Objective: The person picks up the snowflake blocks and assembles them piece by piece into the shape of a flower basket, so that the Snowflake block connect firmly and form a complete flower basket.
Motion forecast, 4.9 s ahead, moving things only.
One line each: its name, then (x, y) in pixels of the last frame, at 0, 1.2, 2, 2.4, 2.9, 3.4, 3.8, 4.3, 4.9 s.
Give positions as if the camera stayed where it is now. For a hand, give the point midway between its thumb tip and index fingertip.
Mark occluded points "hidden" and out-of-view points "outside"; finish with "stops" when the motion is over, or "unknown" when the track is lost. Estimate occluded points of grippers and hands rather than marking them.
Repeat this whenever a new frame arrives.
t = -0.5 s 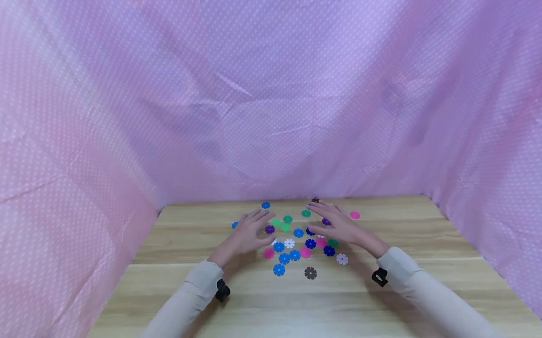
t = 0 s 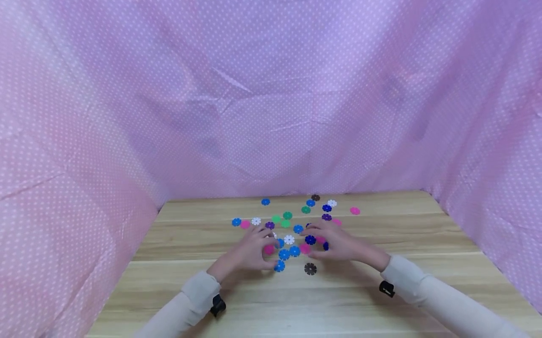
light blue snowflake block: (279, 266) (279, 265) (284, 240) (287, 221) (290, 212) (290, 211) (291, 211) (291, 213) (284, 206)
brown snowflake block: (311, 269) (309, 268) (305, 238) (300, 219) (298, 211) (299, 208) (300, 208) (300, 209) (290, 210)
left hand: (277, 260) (278, 269) (282, 242) (284, 221) (287, 212) (288, 210) (289, 210) (289, 210) (283, 205)
right hand: (303, 248) (306, 271) (303, 239) (300, 220) (298, 212) (296, 210) (298, 208) (297, 210) (289, 212)

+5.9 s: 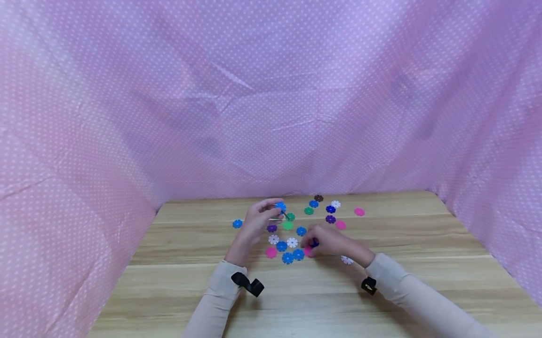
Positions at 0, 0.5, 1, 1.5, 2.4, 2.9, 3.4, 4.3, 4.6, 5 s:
light blue snowflake block: (280, 207) (281, 209) (282, 211) (285, 212) (289, 215) (289, 215) (289, 219) (287, 212) stops
brown snowflake block: (285, 216) (285, 217) (287, 219) (290, 220) (295, 222) (296, 223) (295, 226) (293, 220) (291, 219) (285, 220)
pink snowflake block: (309, 252) (311, 254) (308, 244) (301, 212) (298, 216) (299, 216) (297, 220) (296, 214) (294, 212) (290, 216)
left hand: (279, 206) (280, 208) (281, 210) (284, 212) (287, 214) (288, 216) (288, 219) (287, 212) stops
right hand: (303, 254) (306, 257) (304, 246) (300, 215) (296, 217) (296, 218) (295, 222) (294, 217) (292, 215) (292, 222)

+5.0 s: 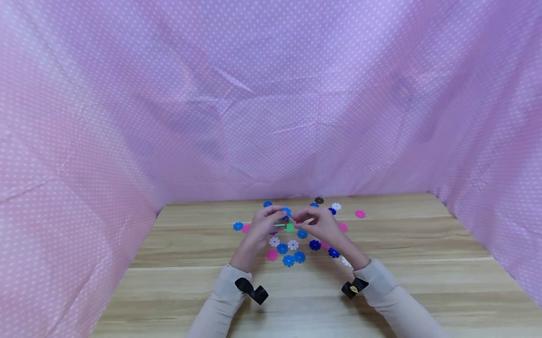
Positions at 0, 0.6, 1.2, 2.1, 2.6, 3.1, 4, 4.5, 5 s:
pink snowflake block: (291, 219) (288, 221) (287, 221) (289, 223) (292, 223) (294, 224) (293, 221) (285, 219) (277, 218)
light blue snowflake block: (299, 257) (299, 257) (303, 258) (299, 218) (296, 217) (297, 217) (295, 213) (295, 212) (286, 218)
right hand: (293, 225) (297, 260) (300, 263) (298, 218) (295, 217) (296, 217) (294, 215) (293, 214) (288, 228)

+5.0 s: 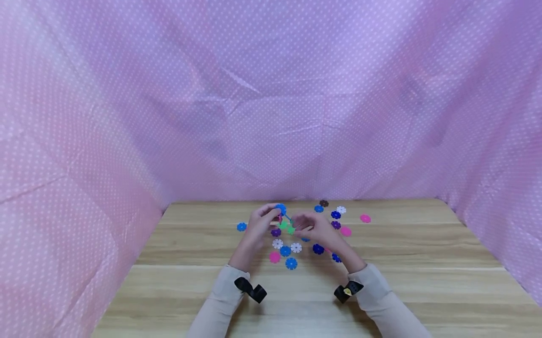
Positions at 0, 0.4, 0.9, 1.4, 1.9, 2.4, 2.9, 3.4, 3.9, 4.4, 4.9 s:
light blue snowflake block: (281, 209) (279, 211) (279, 210) (281, 211) (284, 215) (289, 217) (291, 219) (292, 218) (293, 219) (291, 212) (291, 210)
pink snowflake block: (280, 219) (278, 221) (277, 220) (279, 222) (283, 225) (287, 226) (289, 229) (290, 229) (291, 230) hidden hidden
light blue snowflake block: (289, 219) (285, 220) (284, 218) (286, 220) (289, 223) (293, 225) (296, 226) (298, 226) (299, 227) (293, 222) hidden
light blue snowflake block: (291, 263) (291, 263) (291, 262) (298, 261) (306, 232) (303, 219) (301, 219) (302, 220) (302, 221) (298, 217) (296, 219)
left hand: (279, 210) (278, 212) (277, 210) (279, 212) (283, 215) (286, 217) (289, 219) (290, 219) (292, 219) (291, 213) (288, 212)
right hand: (291, 229) (289, 252) (288, 265) (296, 263) (306, 234) (303, 220) (301, 220) (300, 220) (300, 222) (298, 220) (324, 229)

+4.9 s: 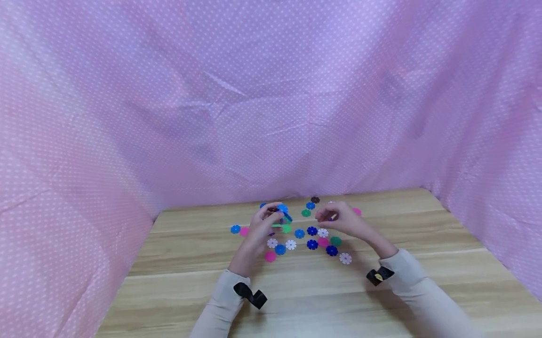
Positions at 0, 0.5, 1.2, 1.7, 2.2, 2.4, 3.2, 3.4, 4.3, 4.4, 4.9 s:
white snowflake block: (346, 258) (346, 258) (336, 254) (301, 217) (294, 211) (292, 210) (291, 213) (292, 213) (290, 212) (289, 214) (287, 219)
right hand: (316, 225) (342, 255) (335, 254) (300, 217) (293, 211) (291, 212) (292, 214) (292, 214) (289, 215) (288, 217) (291, 223)

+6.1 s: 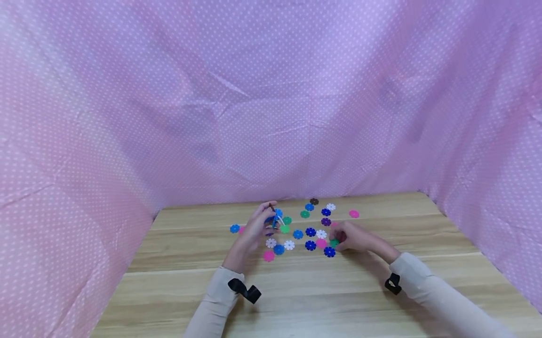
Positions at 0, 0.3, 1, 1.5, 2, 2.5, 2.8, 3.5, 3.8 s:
green snowflake block: (335, 242) (332, 242) (304, 214) (293, 211) (292, 211) (294, 212) (293, 212) (290, 213) (288, 211)
right hand: (333, 248) (332, 247) (302, 214) (293, 213) (291, 212) (291, 214) (290, 214) stops

